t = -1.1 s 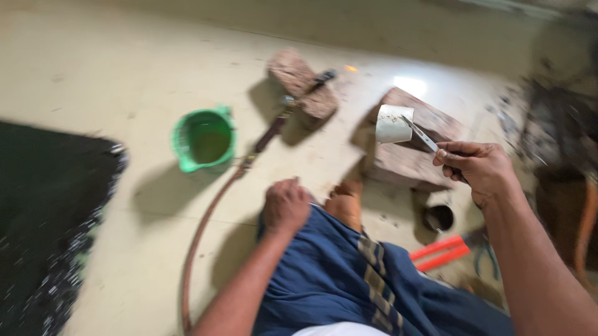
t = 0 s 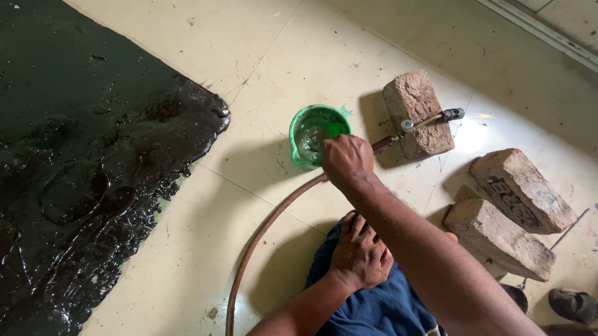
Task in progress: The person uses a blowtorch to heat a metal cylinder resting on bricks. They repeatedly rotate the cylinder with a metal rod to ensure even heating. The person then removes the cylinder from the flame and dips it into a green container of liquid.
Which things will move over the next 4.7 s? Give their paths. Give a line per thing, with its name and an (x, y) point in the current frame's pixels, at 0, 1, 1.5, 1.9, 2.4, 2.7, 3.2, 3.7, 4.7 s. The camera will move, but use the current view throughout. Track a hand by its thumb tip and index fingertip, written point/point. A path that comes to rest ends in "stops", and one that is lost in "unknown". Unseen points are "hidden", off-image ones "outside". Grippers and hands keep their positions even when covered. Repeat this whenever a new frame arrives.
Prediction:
whitish hollow metal cylinder: (313, 139) (320, 134) (314, 136) (327, 122) (329, 134) (332, 113) (392, 148) (495, 283) (483, 322)
metal tweezers: hidden (345, 140) (339, 147) (404, 184) (466, 234) (470, 261) (440, 262) (447, 264) (462, 269)
left hand: (388, 251)/(385, 234) (295, 126)/(293, 128) (307, 127)/(303, 123) (337, 129)/(331, 134) (330, 131)/(328, 135) (323, 104)/(322, 102) (383, 122)/(385, 122) (485, 242)/(491, 248) (484, 327)/(488, 298)
right hand: (331, 140)/(337, 165) (367, 157)/(363, 152) (364, 165)/(360, 160) (423, 207)/(419, 199) (480, 262)/(475, 255) (481, 283)/(478, 274) (446, 281)/(460, 261) (488, 315)/(546, 281) (477, 335)/(492, 307)

